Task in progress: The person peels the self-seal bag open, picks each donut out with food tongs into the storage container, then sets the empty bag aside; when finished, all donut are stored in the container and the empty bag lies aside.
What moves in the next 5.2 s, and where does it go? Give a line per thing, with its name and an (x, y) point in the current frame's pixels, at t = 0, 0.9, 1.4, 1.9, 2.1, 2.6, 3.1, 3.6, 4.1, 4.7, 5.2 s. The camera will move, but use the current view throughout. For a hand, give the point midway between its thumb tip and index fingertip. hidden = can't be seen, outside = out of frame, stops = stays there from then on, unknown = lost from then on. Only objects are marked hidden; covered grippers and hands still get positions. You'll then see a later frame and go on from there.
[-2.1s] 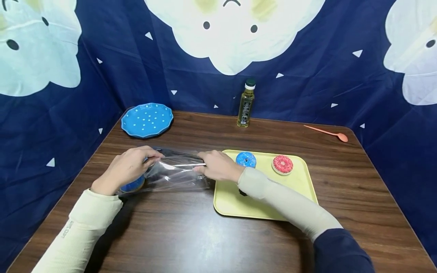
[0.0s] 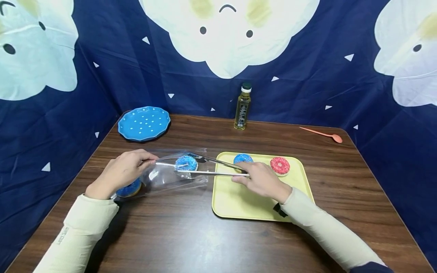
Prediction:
metal food tongs: (218, 168) (252, 180) (263, 188) (274, 192) (277, 194) (282, 195) (285, 195) (276, 182) (269, 182) (261, 174) (230, 163)
blue sprinkled donut: (186, 165) (219, 174) (229, 184) (236, 187) (240, 190) (244, 193) stops
right hand: (227, 173) (264, 190) (275, 196) (286, 198) (291, 199) (297, 200) (300, 199) (290, 187) (282, 183) (275, 175) (244, 166)

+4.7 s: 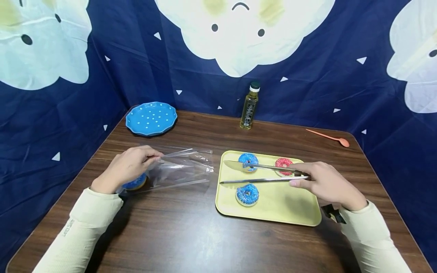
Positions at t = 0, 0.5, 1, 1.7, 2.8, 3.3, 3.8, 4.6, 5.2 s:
metal food tongs: (266, 174) (236, 161) (220, 166) (191, 166) (184, 161) (202, 161) (190, 162) (225, 163) (251, 172)
blue sprinkled donut: (135, 180) (135, 180) (135, 180) (135, 180) (143, 175) (162, 171) (160, 172) (193, 164) (217, 169)
right hand: (281, 176) (250, 165) (225, 168) (198, 164) (191, 160) (209, 160) (196, 162) (236, 163) (265, 177)

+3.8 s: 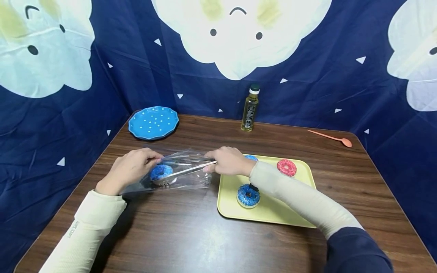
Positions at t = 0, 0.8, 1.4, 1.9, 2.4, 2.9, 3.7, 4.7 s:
metal food tongs: (190, 165) (225, 164) (251, 173) (267, 180) (289, 187) (308, 195) (329, 209) (331, 204)
blue sprinkled donut: (162, 174) (194, 167) (218, 171) (236, 174) (256, 178) (273, 182) (290, 197) (289, 195)
left hand: (155, 160) (154, 160) (155, 161) (158, 163) (159, 163) (158, 162) (160, 165) (167, 174)
right hand: (197, 164) (237, 165) (265, 179) (286, 188) (307, 198) (326, 208) (350, 220) (353, 218)

